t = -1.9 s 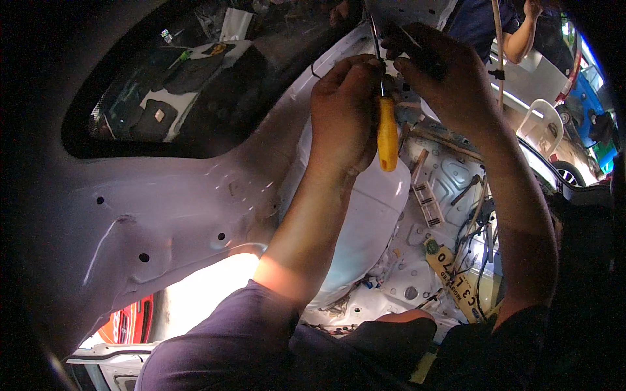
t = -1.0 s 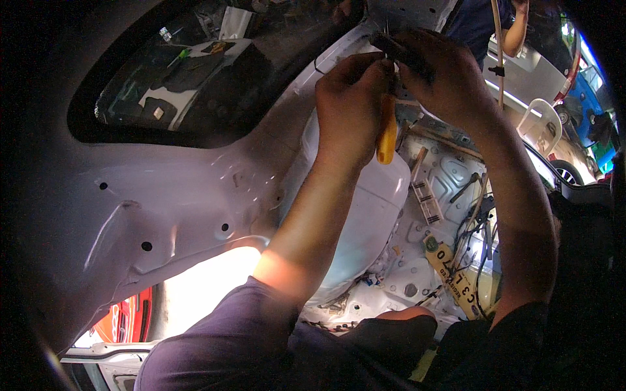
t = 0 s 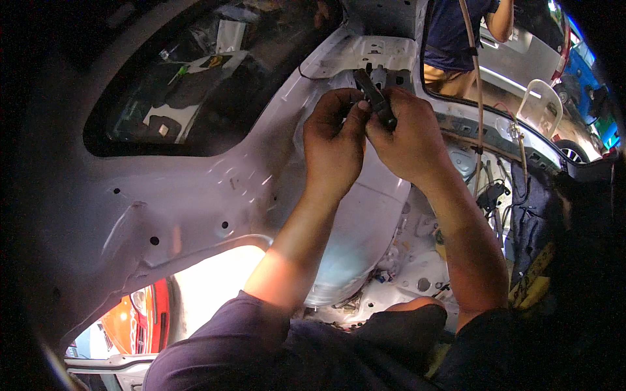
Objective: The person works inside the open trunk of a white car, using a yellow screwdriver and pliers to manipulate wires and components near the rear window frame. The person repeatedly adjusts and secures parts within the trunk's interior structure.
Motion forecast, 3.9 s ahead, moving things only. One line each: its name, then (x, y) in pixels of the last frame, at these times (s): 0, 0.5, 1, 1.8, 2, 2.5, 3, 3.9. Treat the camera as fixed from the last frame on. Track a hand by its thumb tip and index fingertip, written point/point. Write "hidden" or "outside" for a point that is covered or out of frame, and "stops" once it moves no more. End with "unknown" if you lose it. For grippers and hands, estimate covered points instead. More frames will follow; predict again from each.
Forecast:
yellow-handled screwdriver: (367, 124) (360, 142) (354, 135) (333, 125) (332, 126) (321, 82) (332, 82) (327, 132)
red-handled pliers: (381, 108) (389, 110) (407, 179) (406, 224) (422, 250) (416, 268) stops
left hand: (364, 105)/(364, 101) (362, 105)/(365, 104) (350, 97)/(349, 91) (325, 88)/(336, 91) (319, 103)/(332, 86) (324, 58)/(330, 42) (323, 62)/(329, 41) (314, 99)/(321, 84)
right hand: (369, 112)/(381, 109) (378, 116)/(382, 125) (393, 168)/(393, 154) (408, 236)/(409, 232) (423, 247)/(426, 246) (462, 342)/(471, 335) (419, 352)/(430, 343) (484, 305)/(489, 300)

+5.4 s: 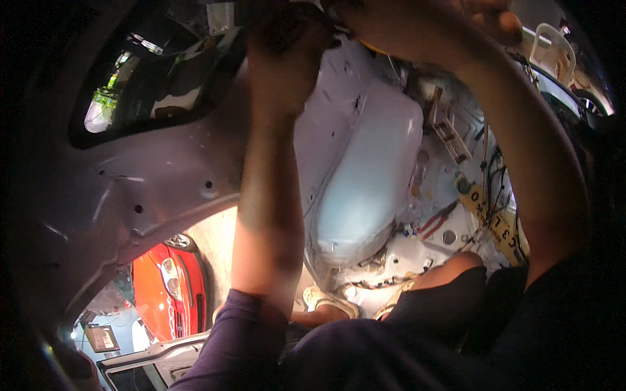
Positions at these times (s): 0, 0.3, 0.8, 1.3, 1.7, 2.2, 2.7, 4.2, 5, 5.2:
yellow-handled screwdriver: (372, 46) (363, 42) (350, 37) (351, 45) (358, 49) (364, 41) (376, 47) (368, 41) (358, 32) (355, 29)
left hand: (326, 24)/(332, 24) (322, 30)/(317, 28) (295, 27)/(301, 22) (314, 19)/(317, 18) (325, 25)/(326, 13) (322, 18)/(328, 14) (331, 23)/(335, 18) (309, 35)/(314, 31) (298, 23)/(307, 20) (296, 20)/(307, 18)
right hand: (346, 5)/(340, 3) (323, 11)/(323, 6) (318, 14)/(308, 8) (320, 7)/(311, 3) (316, 4)/outside (328, 6)/outside (340, 7)/outside (315, 18)/(311, 11) (327, 13)/(322, 8) (317, 7)/(312, 3)

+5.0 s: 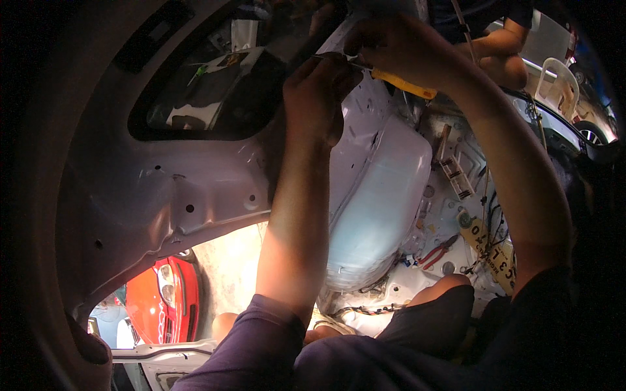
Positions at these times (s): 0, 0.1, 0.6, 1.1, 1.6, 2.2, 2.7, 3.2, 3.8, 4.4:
yellow-handled screwdriver: (387, 78) (385, 75) (385, 78) (389, 85) (389, 88) (383, 79) (387, 89) (391, 89) (390, 92) (391, 85)
left hand: (337, 63)/(345, 61) (336, 60)/(345, 60) (339, 55)/(345, 49) (344, 59)/(352, 56) (348, 63)/(353, 53) (351, 69)/(352, 52) (359, 65)/(363, 51) (364, 77)/(364, 64) (364, 76)/(362, 56) (358, 62)/(355, 48)
right hand: (363, 57)/(358, 52) (356, 51)/(350, 46) (359, 49)/(352, 47) (367, 57)/(362, 48) (367, 58)/(362, 50) (368, 48)/(353, 39) (358, 43)/(356, 38) (375, 51)/(367, 45) (373, 57)/(366, 49) (370, 52)/(360, 43)

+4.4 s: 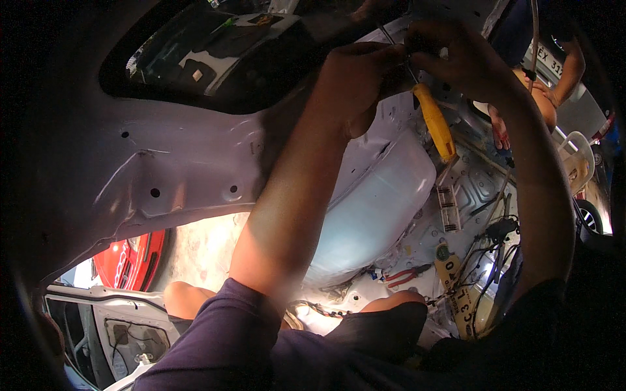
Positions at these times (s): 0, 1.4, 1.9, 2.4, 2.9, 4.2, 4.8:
yellow-handled screwdriver: (427, 104) (435, 102) (435, 102) (432, 115) (403, 121) (406, 125) (410, 121)
left hand: (402, 66)/(403, 49) (402, 56)/(410, 52) (403, 59)/(411, 46) (410, 52)/(408, 35) (404, 50)/(406, 38) (403, 63)/(417, 61) (398, 57)/(415, 54)
right hand: (417, 60)/(410, 47) (421, 55)/(413, 39) (429, 51)/(419, 35) (427, 48)/(419, 34) (424, 47)/(416, 32) (423, 58)/(414, 50) (427, 54)/(415, 44)

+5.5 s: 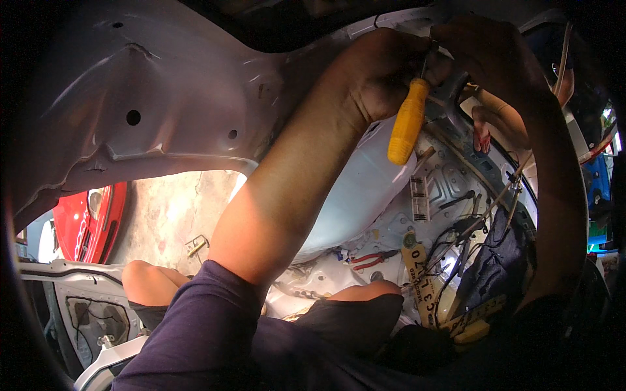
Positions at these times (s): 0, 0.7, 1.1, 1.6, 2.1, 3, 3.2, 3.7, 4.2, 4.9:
yellow-handled screwdriver: (413, 104) (411, 109) (412, 109) (421, 107) (434, 103) hidden hidden (459, 132) (471, 121) hidden
left hand: (425, 43)/(445, 46) (426, 47)/(443, 49) (426, 39)/(445, 42) (428, 38)/(445, 43) (435, 40)/(449, 41) (426, 51)/(428, 33) (425, 51)/(426, 42) (428, 61)/(430, 63) (439, 54)/(444, 50) (435, 51)/(441, 45)
right hand: (454, 53)/(441, 37) (444, 45)/(437, 34) (444, 42)/(438, 31) (444, 43)/(442, 31) (451, 41)/(451, 30) (443, 49)/(442, 37) (442, 50)/(441, 38) (442, 52)/(441, 41) (448, 47)/(444, 34) (452, 54)/(445, 39)

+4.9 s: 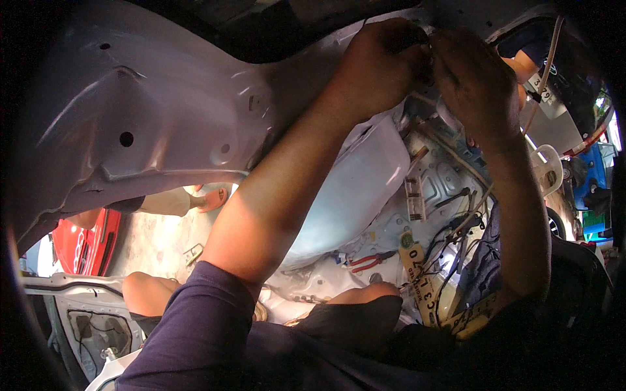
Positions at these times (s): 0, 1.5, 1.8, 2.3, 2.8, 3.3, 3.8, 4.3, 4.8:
left hand: (424, 53)/(429, 47) (427, 58)/(426, 45) (418, 57)/(420, 46) (413, 50)/(416, 43) (415, 45)/(407, 32) (412, 45)/(405, 32) (409, 45)/(403, 34) (408, 40)/(405, 33) (418, 45)/(413, 28)
right hand: (440, 55)/(433, 40) (439, 46)/(432, 41) (433, 47)/(427, 41) (436, 47)/(436, 40) (432, 41)/(431, 33) (432, 39)/(431, 30) (432, 44)/(431, 35) (428, 39)/(428, 32) (436, 43)/(432, 33)

